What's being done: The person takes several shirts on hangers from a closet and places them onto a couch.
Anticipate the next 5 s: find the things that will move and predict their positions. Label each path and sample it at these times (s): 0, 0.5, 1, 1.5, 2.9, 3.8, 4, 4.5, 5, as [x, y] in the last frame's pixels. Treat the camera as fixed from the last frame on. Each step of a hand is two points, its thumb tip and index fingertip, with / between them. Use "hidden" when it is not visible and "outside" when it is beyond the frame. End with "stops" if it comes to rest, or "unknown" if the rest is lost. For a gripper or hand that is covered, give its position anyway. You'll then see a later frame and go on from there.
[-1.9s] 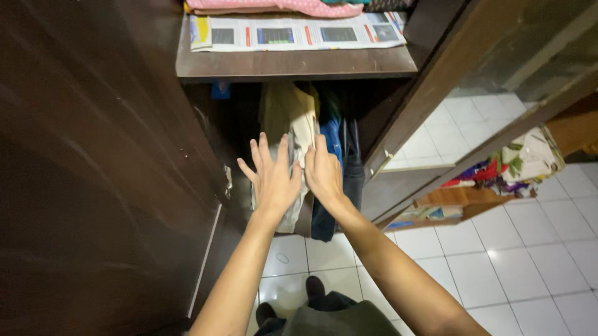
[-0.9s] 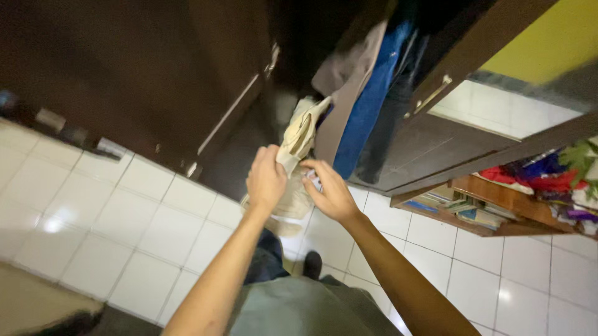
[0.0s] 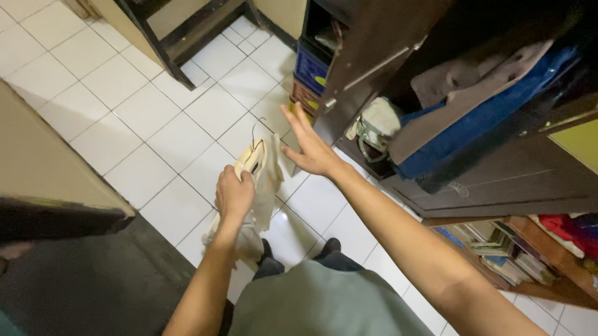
cream shirt on hanger: [260, 185] [265, 135] [341, 141] [405, 151] [124, 73] outside outside outside outside
dark brown closet door: [378, 51] [386, 69] [469, 97] [490, 80] hidden hidden hidden hidden hidden
left hand: [245, 170]/[236, 172] [274, 151]/[271, 141] [327, 146]/[328, 141] [383, 137]/[380, 133] [90, 75]/[87, 72] outside outside outside outside
right hand: [283, 148]/[284, 105] [297, 149]/[332, 117] [369, 162]/[409, 142] [423, 143]/[447, 129] [148, 54]/[135, 35] outside outside outside outside

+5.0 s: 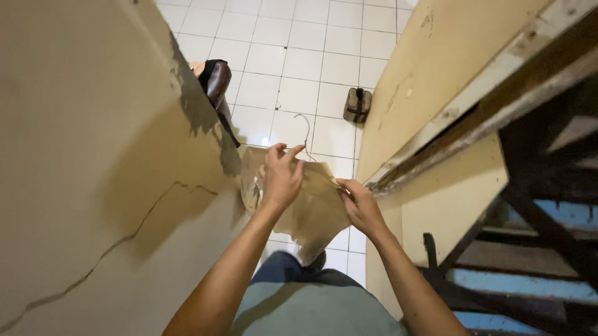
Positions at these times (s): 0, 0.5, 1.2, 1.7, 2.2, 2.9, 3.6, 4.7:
cream shirt on hanger: [306, 203] [309, 123] [259, 17] outside outside outside outside outside
left hand: [303, 162]/[303, 148] [301, 66]/[302, 66] outside outside outside outside outside outside
right hand: [341, 191]/[336, 181] [319, 94]/[326, 81] outside outside outside outside outside outside

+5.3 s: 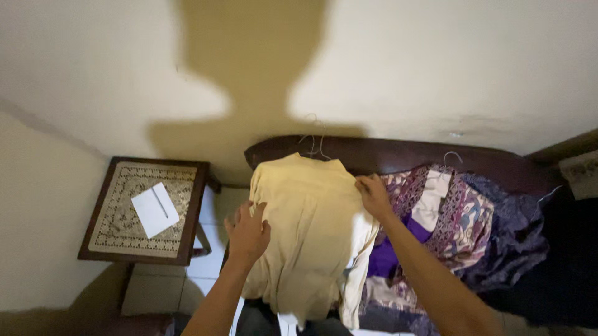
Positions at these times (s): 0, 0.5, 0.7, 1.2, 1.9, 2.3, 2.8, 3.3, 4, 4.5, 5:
left hand: [265, 225]/[263, 204] [258, 215]/[257, 195] [252, 215]/[252, 194] [214, 234]/[200, 201] outside outside unknown
right hand: [358, 182]/[358, 177] [342, 184]/[344, 179] [339, 188]/[342, 178] [274, 212]/[277, 186] outside outside outside unknown

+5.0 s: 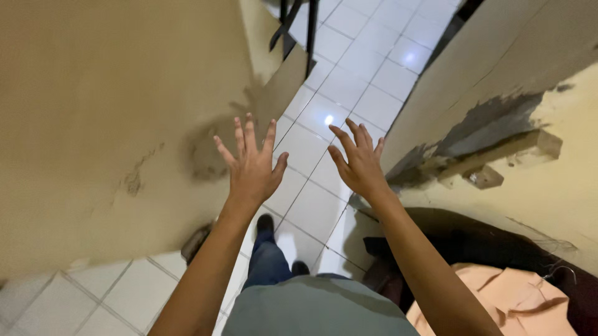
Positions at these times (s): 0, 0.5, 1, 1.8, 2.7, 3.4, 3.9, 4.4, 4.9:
left hand: [287, 154]/[273, 121] [314, 60]/[312, 27] [360, 3]/outside outside outside outside outside outside outside
right hand: [330, 148]/[332, 127] [351, 71]/[360, 57] [396, 8]/outside outside outside outside outside outside outside

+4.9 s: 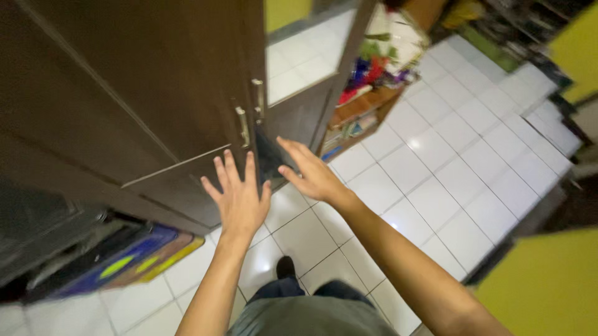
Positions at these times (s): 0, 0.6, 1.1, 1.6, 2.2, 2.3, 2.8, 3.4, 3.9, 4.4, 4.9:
taupe collared shirt on hanger: hidden hidden hidden [182, 133] [182, 133] [182, 133] [182, 133] [182, 133] [176, 138] [180, 134] [220, 181]
dark brown closet door: [159, 103] [159, 103] [146, 196] [123, 264] [17, 318] outside stops
left hand: [269, 185]/[248, 153] [282, 169]/[255, 146] [303, 161]/[267, 146] [262, 226]/[222, 225] [199, 268]/[148, 273] [190, 264]/[138, 267] [179, 240]/[129, 234] [167, 166]/[123, 149] [157, 142]/[113, 124] [145, 145]/[109, 125] [188, 182]/[154, 173]
right hand: [281, 164]/[280, 132] [259, 146]/[253, 116] [296, 216]/[271, 203] [292, 230]/[265, 222] [239, 203]/[208, 178] [231, 205]/[200, 180] [208, 174]/[184, 142] [174, 136]/[166, 86] [157, 96]/[157, 80] [153, 86]/[143, 67] [222, 172]/[213, 165]

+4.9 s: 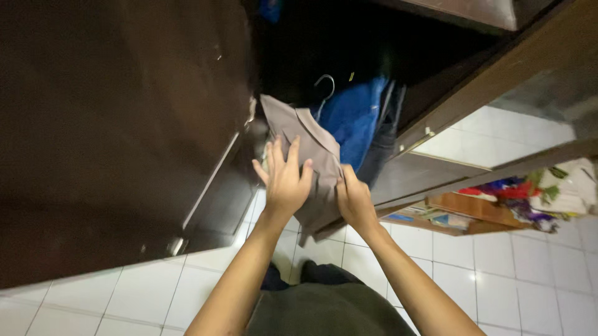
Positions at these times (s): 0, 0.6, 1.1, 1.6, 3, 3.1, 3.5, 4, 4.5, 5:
taupe collared shirt on hanger: [313, 173] [299, 263] [227, 308] [126, 323] [203, 237] [217, 236] [261, 222] [213, 212] [104, 260] outside
dark brown closet door: [126, 140] [126, 140] [126, 140] [126, 140] [310, 180] [319, 171] [342, 111] stops
left hand: [310, 164]/[295, 138] [286, 258]/[277, 252] outside outside [177, 249]/[182, 242] [198, 238]/[200, 233] [237, 216]/[237, 213] [158, 224]/[160, 223] outside outside
right hand: [340, 177]/[337, 166] [340, 296]/[332, 286] outside outside/[114, 328] [245, 241]/[265, 211] [258, 230]/[277, 202] [277, 207]/[288, 180] [179, 254]/[172, 228] [20, 306]/[4, 292] outside

